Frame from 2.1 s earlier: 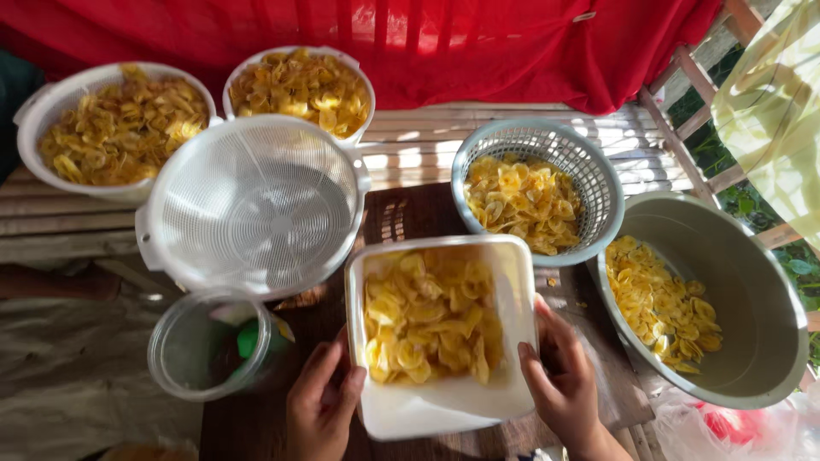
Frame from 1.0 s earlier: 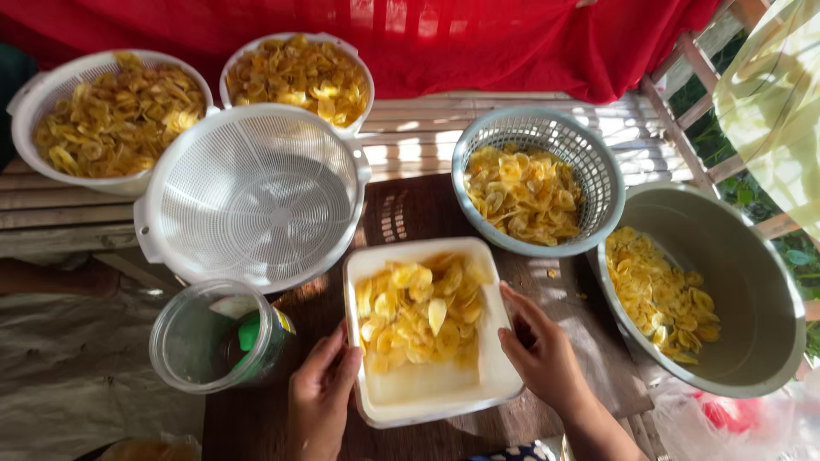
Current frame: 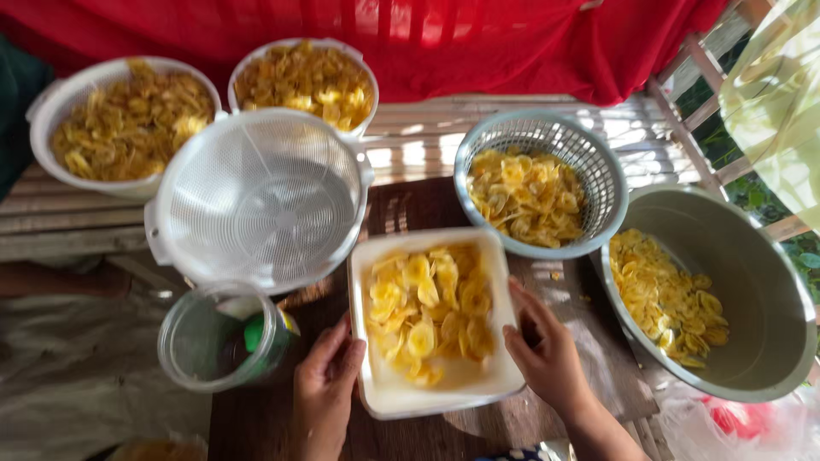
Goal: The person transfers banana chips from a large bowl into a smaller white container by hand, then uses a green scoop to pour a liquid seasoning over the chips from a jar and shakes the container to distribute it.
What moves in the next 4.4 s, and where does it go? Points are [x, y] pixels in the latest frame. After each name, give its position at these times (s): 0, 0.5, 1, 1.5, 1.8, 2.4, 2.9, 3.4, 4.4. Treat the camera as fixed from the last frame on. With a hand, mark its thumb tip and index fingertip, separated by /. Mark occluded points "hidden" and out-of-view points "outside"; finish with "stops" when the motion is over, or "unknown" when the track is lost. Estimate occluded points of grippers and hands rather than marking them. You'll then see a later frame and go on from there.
right hand: [511, 333]/[523, 287] [513, 332]/[522, 285] [521, 343]/[538, 297] [512, 332]/[521, 285] [514, 333]/[522, 288] [514, 329]/[521, 284] [518, 332]/[526, 284] [517, 329]/[526, 280] [509, 322]/[519, 277]

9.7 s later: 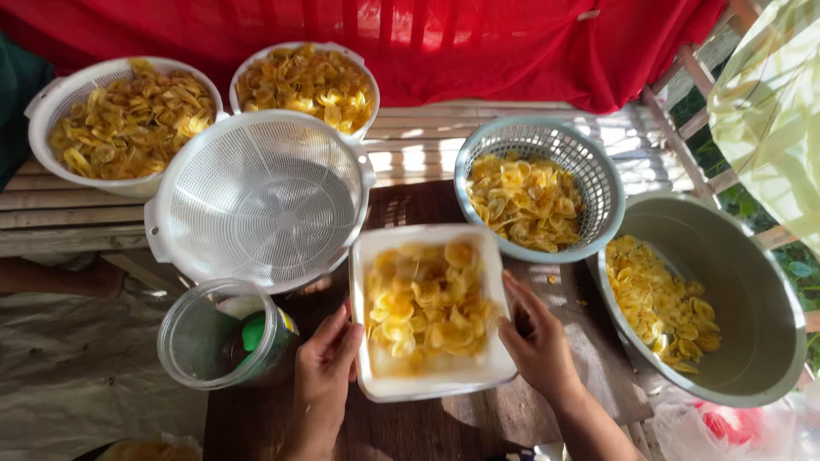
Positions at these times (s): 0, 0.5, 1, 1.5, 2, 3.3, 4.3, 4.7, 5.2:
square white plastic container: [432, 312] [435, 311] [431, 307] [431, 303] [437, 299] [437, 300] [446, 300] [446, 312] [439, 319]

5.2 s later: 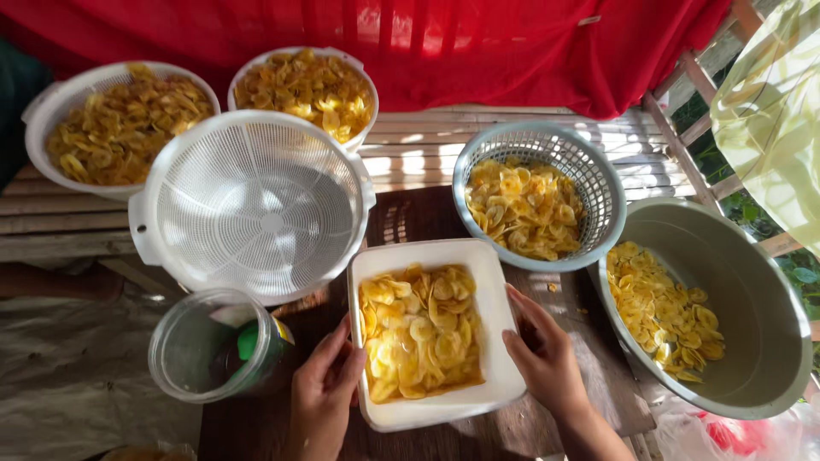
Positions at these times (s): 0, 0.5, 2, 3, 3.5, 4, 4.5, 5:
square white plastic container: [436, 334] [431, 327] [430, 337] [428, 332] [428, 328] [429, 325] [430, 325] [434, 313]

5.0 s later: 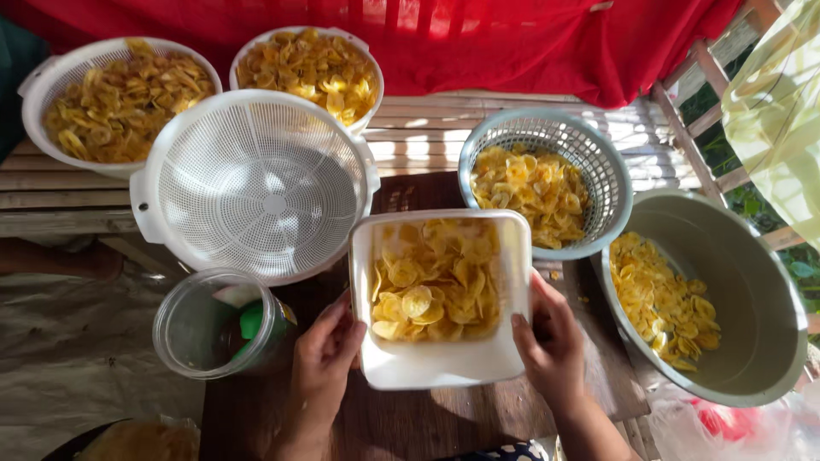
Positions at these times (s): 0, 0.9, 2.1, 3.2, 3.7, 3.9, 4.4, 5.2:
square white plastic container: [441, 298] [441, 317] [438, 311] [439, 317] [443, 319] [440, 315] [440, 309] [436, 318]
right hand: [512, 322]/[524, 276] [514, 319]/[525, 272] [512, 326]/[523, 282] [511, 316]/[521, 269] [515, 324]/[525, 277] [513, 329]/[526, 286] [522, 338]/[537, 293] [509, 323]/[519, 280]

